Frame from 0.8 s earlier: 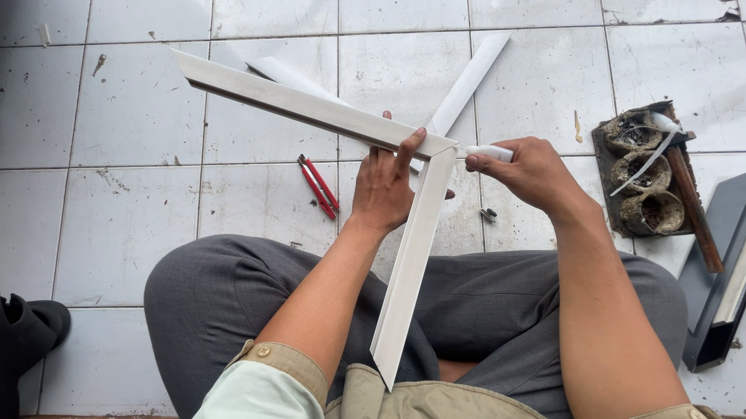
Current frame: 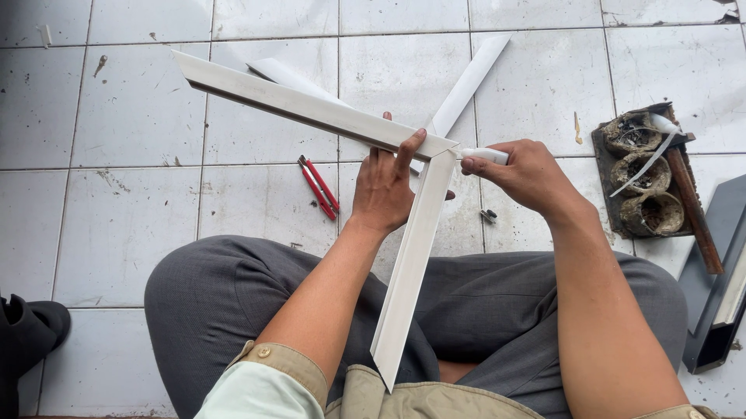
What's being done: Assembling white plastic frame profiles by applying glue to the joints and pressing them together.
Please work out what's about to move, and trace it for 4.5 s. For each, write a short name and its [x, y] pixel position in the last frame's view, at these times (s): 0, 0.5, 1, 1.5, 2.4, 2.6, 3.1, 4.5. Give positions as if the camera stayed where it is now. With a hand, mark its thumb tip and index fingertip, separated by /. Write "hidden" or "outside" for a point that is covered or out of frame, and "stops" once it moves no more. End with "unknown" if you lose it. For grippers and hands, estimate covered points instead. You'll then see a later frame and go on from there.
white L-shaped plastic frame piece: [436, 150] [434, 151] [430, 150] [432, 151] [424, 146] [405, 157] [417, 168] [437, 163]
small white glue bottle: [487, 156] [488, 157] [516, 149] [503, 165] hidden hidden hidden hidden
left hand: [440, 179]/[426, 122] [443, 182]/[424, 122] [447, 189]/[413, 124] [449, 188]/[417, 126] [431, 172]/[409, 131] [437, 171]/[390, 144] [435, 128]/[383, 103] [372, 118]/[392, 126]
right hand: [465, 162]/[472, 164] [464, 161]/[472, 167] [506, 156]/[511, 143] [534, 132]/[559, 119] [485, 121]/[467, 139] [481, 142]/[429, 133] [498, 122]/[474, 106] [504, 115]/[474, 111]

